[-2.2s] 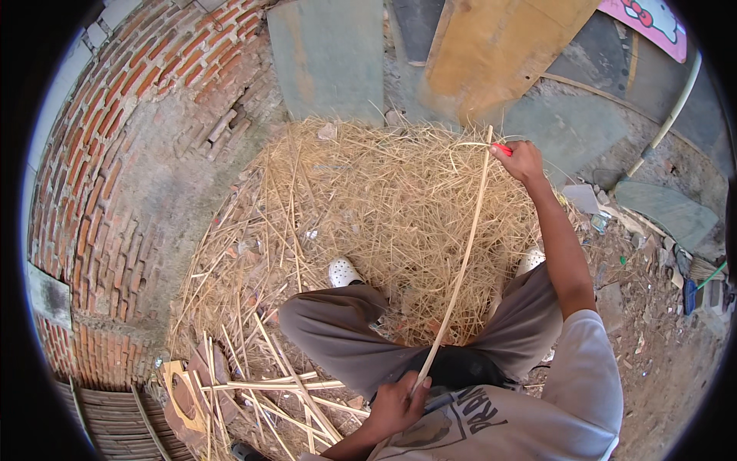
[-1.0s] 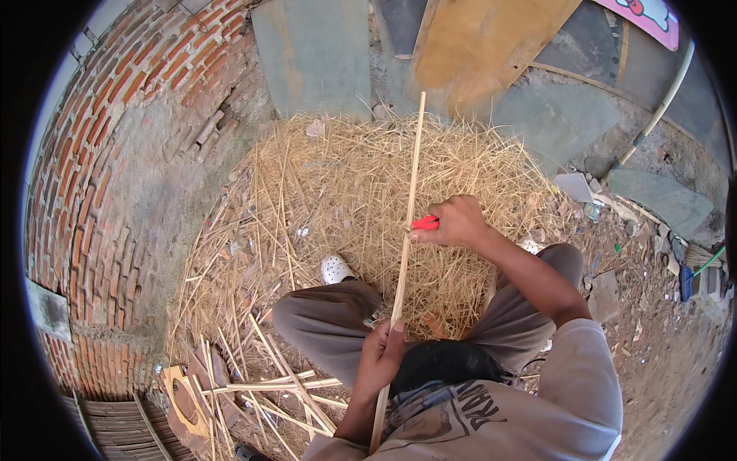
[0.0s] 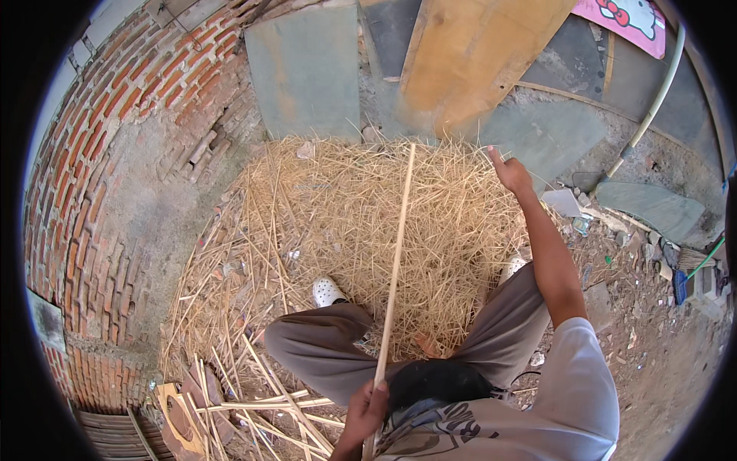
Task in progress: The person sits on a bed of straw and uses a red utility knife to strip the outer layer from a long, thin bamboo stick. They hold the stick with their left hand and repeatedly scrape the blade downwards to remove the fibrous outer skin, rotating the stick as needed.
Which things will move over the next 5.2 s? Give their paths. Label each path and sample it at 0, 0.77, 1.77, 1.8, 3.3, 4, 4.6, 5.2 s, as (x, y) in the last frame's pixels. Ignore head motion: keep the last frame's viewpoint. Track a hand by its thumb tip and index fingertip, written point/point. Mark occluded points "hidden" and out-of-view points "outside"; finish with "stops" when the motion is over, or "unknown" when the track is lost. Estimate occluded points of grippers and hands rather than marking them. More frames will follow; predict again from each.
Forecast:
long thin bamboo stick: (393, 293) (383, 267) (432, 291) (436, 294) (455, 292) (398, 251) (422, 265) (411, 294)
red utility knife: (502, 161) (399, 283) (476, 154) (483, 151) hidden (415, 254) (448, 186) hidden
left hand: (385, 385)/(387, 400) (387, 337)/(383, 347) (406, 392)/(401, 398) (405, 393)/(401, 399) (408, 414)/(398, 421) (393, 327)/(393, 341) (408, 360)/(403, 369) (397, 387)/(402, 394)
right hand: (481, 151)/(497, 172) (389, 295)/(423, 272) (457, 157)/(484, 167) (461, 155)/(488, 166) (507, 140)/(521, 161) (401, 275)/(436, 254) (423, 203)/(457, 201) (482, 148)/(499, 179)

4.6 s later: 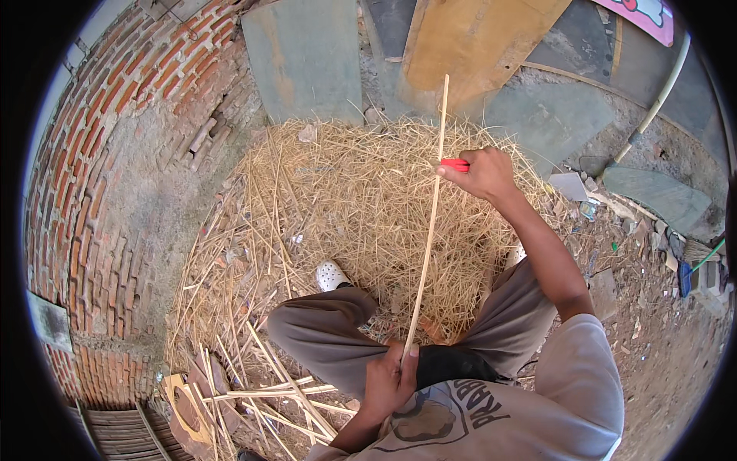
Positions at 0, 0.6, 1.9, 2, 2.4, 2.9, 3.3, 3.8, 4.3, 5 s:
long thin bamboo stick: (428, 248) (417, 278) (395, 272) (394, 274) (424, 269) (432, 274) (442, 277) (411, 259) (393, 247) (406, 260)
red utility knife: (456, 165) hidden (416, 247) (415, 246) (453, 172) (467, 144) (488, 124) (469, 166) (414, 240) (425, 227)
left hand: (413, 348)/(408, 356) (401, 375)/(407, 382) (396, 343)/(395, 346) (395, 343)/(392, 347) (409, 359)/(407, 360) (408, 382)/(407, 381) (411, 392)/(409, 390) (401, 329)/(410, 338) (385, 302)/(397, 312) (392, 330)/(403, 343)
right hand: (431, 182)/(466, 181) (492, 126)/(509, 159) (401, 259)/(436, 245) (401, 268)/(434, 247) (433, 177)/(462, 184) (450, 146)/(478, 157) (474, 122)/(497, 136) (451, 170)/(482, 187) (403, 256)/(437, 237) (411, 236)/(444, 228)

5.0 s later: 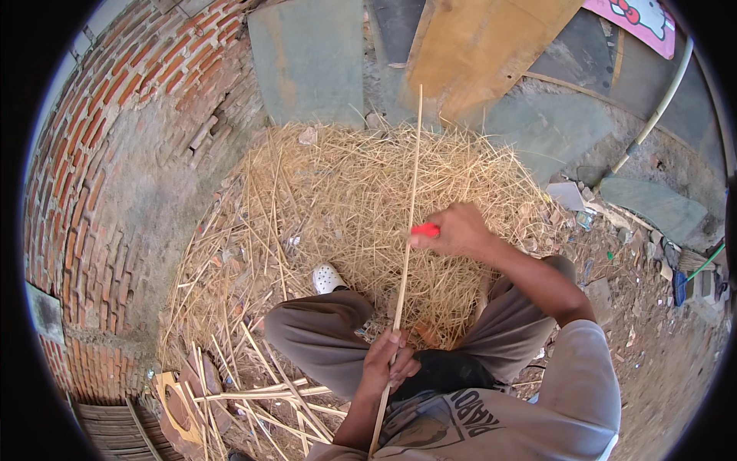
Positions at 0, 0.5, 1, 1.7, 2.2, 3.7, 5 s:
long thin bamboo stick: (407, 263) (438, 281) (407, 282) (393, 270) (392, 262) (409, 273) (394, 264)
red utility knife: (426, 230) (475, 157) (497, 150) (411, 266) (414, 247) (442, 191) (416, 245)
left hand: (392, 332)/(402, 345) (410, 371)/(413, 382) (393, 362)/(396, 372) (388, 330)/(390, 344) (389, 330)/(392, 341) (398, 348)/(401, 357) (393, 336)/(394, 341)
right hand: (412, 239)/(444, 232) (454, 159)/(480, 176) (474, 148)/(499, 175) (400, 287)/(432, 264) (402, 261)/(435, 239) (421, 206)/(451, 204) (404, 259)/(434, 241)

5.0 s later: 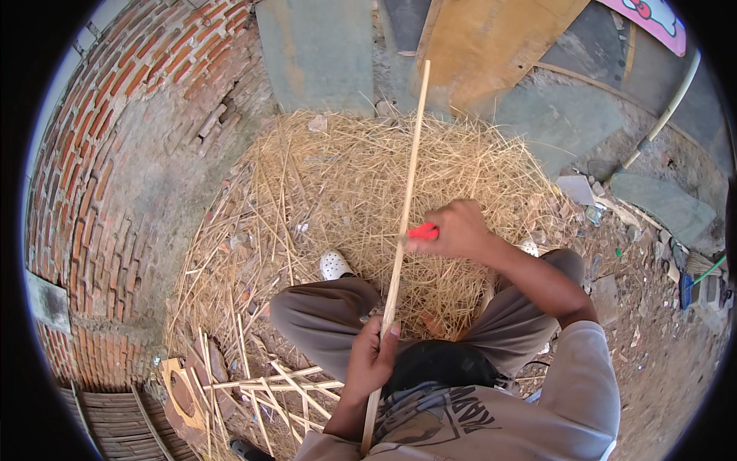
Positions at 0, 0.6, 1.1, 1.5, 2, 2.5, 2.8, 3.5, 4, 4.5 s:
long thin bamboo stick: (400, 251) (400, 256) (424, 266) (443, 270) (452, 277) (387, 267) (388, 256) (428, 267) (386, 267) (386, 270)
red utility knife: (423, 233) (422, 233) (465, 158) (495, 130) (509, 122) (432, 208) (409, 248) (469, 156) (407, 251) (404, 265)
left hand: (396, 324)/(397, 329) (397, 327)/(393, 334) (406, 355)/(402, 359) (413, 377)/(405, 377) (418, 386)/(411, 383) (387, 335)/(390, 337) (385, 326)/(390, 325) (402, 352)/(409, 353) (381, 327)/(390, 331) (380, 330)/(391, 336)
right hand: (409, 246)/(441, 229) (409, 253)/(441, 227) (444, 166)/(474, 172) (477, 129)/(497, 138) (499, 113)/(513, 130) (420, 220)/(455, 217) (397, 275)/(432, 252) (440, 168)/(472, 185) (396, 274)/(428, 248) (395, 275)/(427, 258)

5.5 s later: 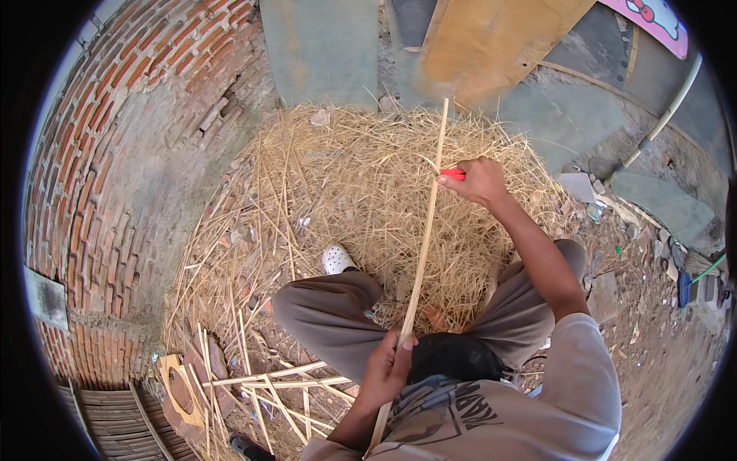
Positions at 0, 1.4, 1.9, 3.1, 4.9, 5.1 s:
long thin bamboo stick: (423, 260) (392, 238) (410, 245) (440, 254) (389, 239) (390, 238)
red utility knife: (453, 174) (414, 250) (435, 201) (470, 142) (417, 221) (406, 252)
left hand: (408, 341)/(413, 344) (393, 313)/(388, 291) (406, 325)/(401, 302) (416, 367)/(416, 343) (383, 309)/(387, 287) (383, 310)/(389, 289)
right hand: (436, 181)/(464, 182) (406, 268)/(438, 244) (420, 214)/(451, 207) (453, 142)/(478, 151) (399, 246)/(432, 229) (397, 262)/(429, 239)

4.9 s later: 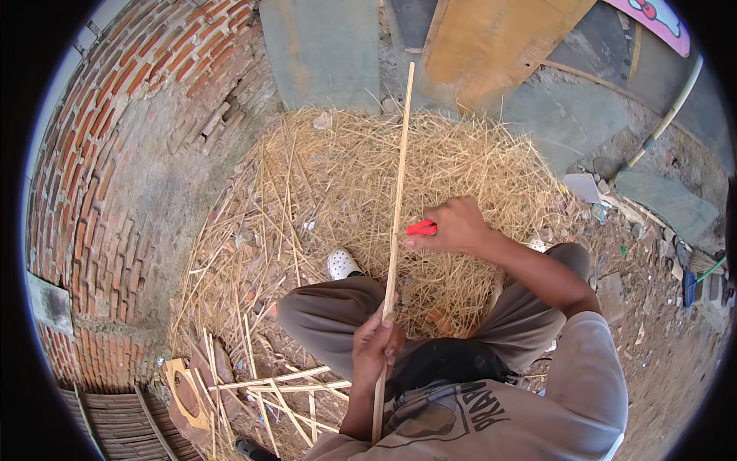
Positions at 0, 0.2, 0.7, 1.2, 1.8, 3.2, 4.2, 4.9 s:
long thin bamboo stick: (394, 247) (394, 246) (433, 253) (396, 259) (399, 261) (414, 262) (405, 255) (472, 270)
red utility knife: (421, 228) (412, 259) (461, 155) (412, 261) (420, 247) (486, 148) (430, 210) (520, 119)
left hand: (388, 317)/(393, 295) (388, 318)/(394, 297) (413, 346)/(421, 323) (392, 338)/(388, 314) (397, 337)/(388, 310) (404, 354)/(402, 330) (400, 343)/(396, 321) (425, 394)/(428, 371)
right hand: (404, 254)/(438, 235) (402, 269)/(434, 246) (444, 160)/(475, 173) (404, 275)/(436, 251) (410, 261)/(443, 239) (472, 145)/(495, 168) (416, 229)/(448, 209) (506, 107)/(522, 133)

